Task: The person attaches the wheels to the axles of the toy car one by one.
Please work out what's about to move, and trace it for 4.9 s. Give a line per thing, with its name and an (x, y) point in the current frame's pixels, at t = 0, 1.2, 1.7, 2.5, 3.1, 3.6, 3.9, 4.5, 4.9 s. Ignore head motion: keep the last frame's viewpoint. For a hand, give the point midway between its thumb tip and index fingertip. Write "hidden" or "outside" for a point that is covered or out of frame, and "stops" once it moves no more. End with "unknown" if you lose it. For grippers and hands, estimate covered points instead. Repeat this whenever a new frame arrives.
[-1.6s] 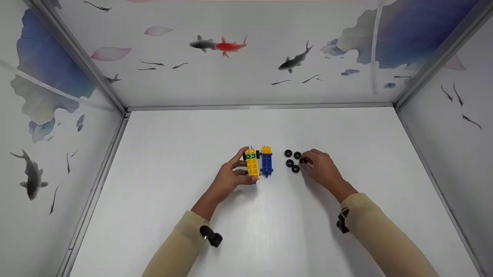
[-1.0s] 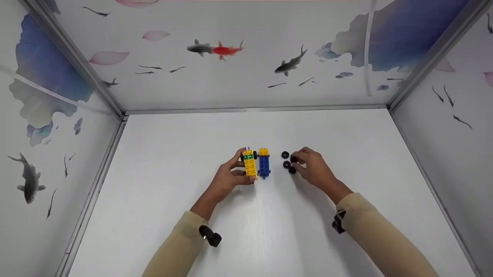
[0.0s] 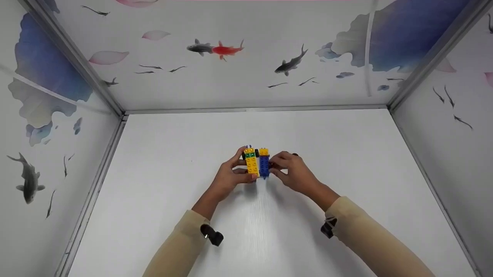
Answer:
black toy wheel: (271, 165) (263, 172) stops
right hand: (272, 169) (266, 175) stops

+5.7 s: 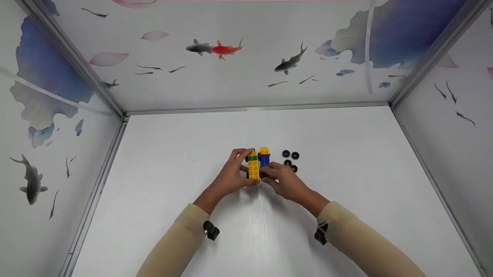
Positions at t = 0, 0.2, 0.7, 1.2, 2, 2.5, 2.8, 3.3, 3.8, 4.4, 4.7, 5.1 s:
yellow toy car with green stripe: (253, 165) (251, 164) (238, 163) (234, 163) (235, 165) (235, 165) (235, 164) (235, 161) (234, 157) stops
black toy wheel: (261, 175) (259, 175) (246, 172) (243, 173) (243, 173) (242, 173) (243, 173) hidden hidden hidden hidden hidden
left hand: (260, 165) (258, 164) (245, 162) (242, 162) (242, 163) (242, 163) (242, 164) (260, 159) (271, 162) (272, 163) (272, 163) (268, 160)
right hand: (263, 177) (264, 176) (268, 176) (268, 172) (271, 172) (270, 170) (269, 171) (270, 172) (268, 173) (272, 171) (273, 168) (276, 162)

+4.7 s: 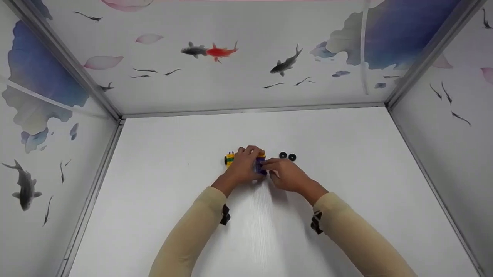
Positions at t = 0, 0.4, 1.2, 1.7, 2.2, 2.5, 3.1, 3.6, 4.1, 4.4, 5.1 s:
black toy wheel: (292, 157) (292, 157) (292, 157) (291, 158) (296, 162) (295, 160) (283, 155) (273, 155) (266, 156) stops
left hand: (268, 165) (264, 162) (261, 159) (256, 157) (254, 157) (252, 157) (252, 159) (253, 161) (256, 161) stops
right hand: (269, 171) (273, 164) (294, 159) (297, 162) (299, 165) (298, 162) (287, 158) (275, 158) (267, 159) stops

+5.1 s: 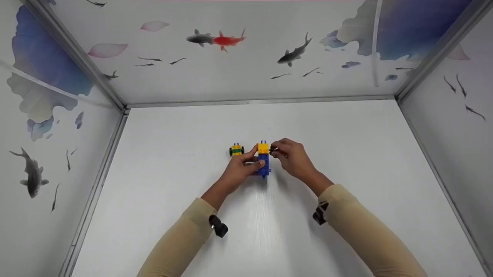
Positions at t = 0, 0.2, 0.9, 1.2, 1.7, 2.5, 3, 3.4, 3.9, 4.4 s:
black toy wheel: hidden hidden hidden hidden hidden (296, 163) (298, 162) (293, 161) (281, 163) (274, 166)
right hand: (274, 151) (275, 151) (274, 151) (274, 152) (287, 153) (299, 165) (299, 163) (295, 163) (283, 167) (276, 170)

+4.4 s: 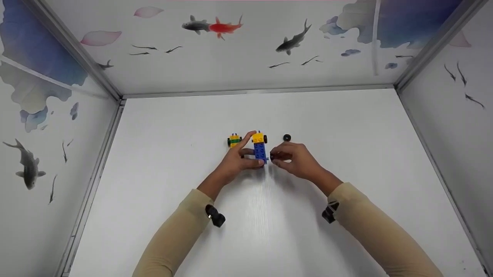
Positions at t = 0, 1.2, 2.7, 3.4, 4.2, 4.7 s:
right hand: (275, 160) (272, 160) (282, 154) (287, 149) (291, 149) (299, 148)

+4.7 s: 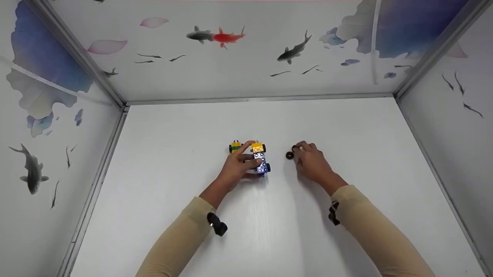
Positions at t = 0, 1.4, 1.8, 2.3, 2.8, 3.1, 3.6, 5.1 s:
black toy wheel: (264, 148) hidden hidden hidden (252, 170) hidden hidden hidden
black toy wheel: (268, 168) (267, 157) (264, 148) (257, 147) (251, 150) (252, 149) (255, 150) (257, 151)
black toy wheel: (294, 148) (302, 155) (301, 156) (302, 155) (302, 155) (302, 153) (288, 147) (272, 150)
right hand: (299, 156) (305, 158) (305, 158) (305, 158) (305, 158) (305, 155) (289, 149) (274, 152)

